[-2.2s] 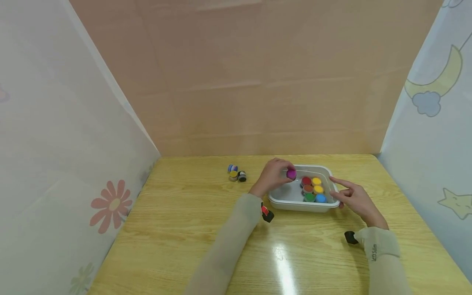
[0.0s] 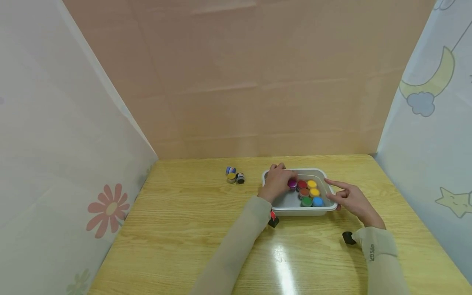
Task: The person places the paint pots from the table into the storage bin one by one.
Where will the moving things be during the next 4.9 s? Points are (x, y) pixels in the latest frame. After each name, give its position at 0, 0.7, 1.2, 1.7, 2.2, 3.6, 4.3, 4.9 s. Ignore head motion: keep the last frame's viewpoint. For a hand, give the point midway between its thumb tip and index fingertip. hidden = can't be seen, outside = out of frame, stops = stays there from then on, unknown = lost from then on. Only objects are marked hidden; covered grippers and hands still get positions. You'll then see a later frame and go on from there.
black paint pot: (240, 178) (240, 178) (240, 178) (240, 178) (240, 178) (250, 171) (268, 172) (275, 173)
left hand: (300, 187) (301, 187) (292, 170) (255, 167) (243, 175) (256, 172) (275, 173) (283, 173)

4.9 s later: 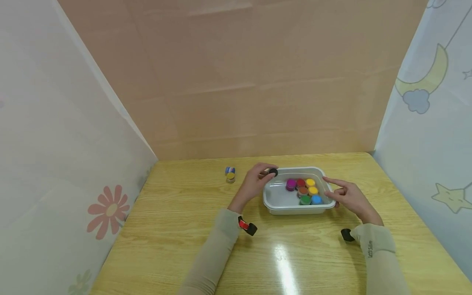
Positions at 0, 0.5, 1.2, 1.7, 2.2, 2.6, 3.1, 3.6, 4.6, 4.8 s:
black paint pot: (273, 172) (278, 174) (291, 184) (293, 188) (292, 189) stops
left hand: (281, 172) (287, 175) (300, 187) (302, 191) (302, 193) (301, 195) (300, 195) (300, 194) (298, 176) (275, 166)

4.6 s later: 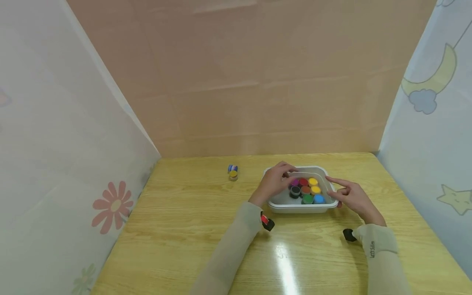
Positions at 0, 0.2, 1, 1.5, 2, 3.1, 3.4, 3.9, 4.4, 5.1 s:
ochre yellow paint pot: (233, 175) (233, 175) (233, 175) (234, 177) (233, 177) (234, 174) (241, 172) (251, 170) (265, 174) (287, 181)
left hand: (301, 176) (278, 164) (239, 174) (240, 177) (239, 177) (239, 172) (246, 169) (256, 168) (273, 174) (295, 183)

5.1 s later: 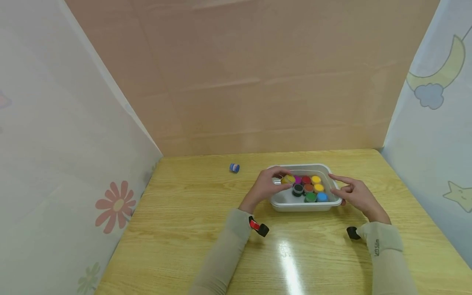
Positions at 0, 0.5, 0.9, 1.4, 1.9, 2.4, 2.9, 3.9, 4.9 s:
ochre yellow paint pot: (289, 179) (298, 185) (299, 190) (301, 193) (301, 196) stops
left hand: (297, 181) (306, 187) (308, 191) (312, 196) (309, 199) (310, 200) (310, 200) (309, 193) (250, 162)

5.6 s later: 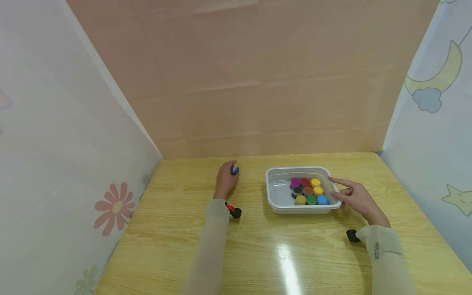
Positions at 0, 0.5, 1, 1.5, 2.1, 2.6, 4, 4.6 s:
dark blue paint pot: (235, 170) (236, 171) (237, 170) (244, 165) (255, 162) (263, 164) (284, 177) (285, 177)
left hand: (240, 169) (241, 172) (242, 170) (248, 164) (260, 161) (270, 163) (292, 179) (294, 179)

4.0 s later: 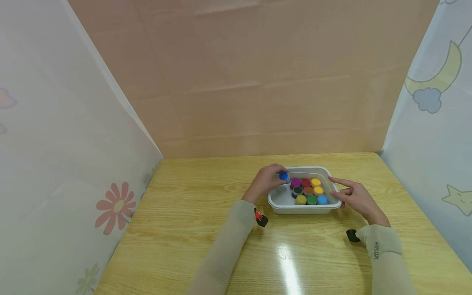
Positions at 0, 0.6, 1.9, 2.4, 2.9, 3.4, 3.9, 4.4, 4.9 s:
left hand: (292, 179) (294, 179) (294, 185) (293, 185) (294, 185) (295, 184) (289, 178) (279, 183) (278, 184)

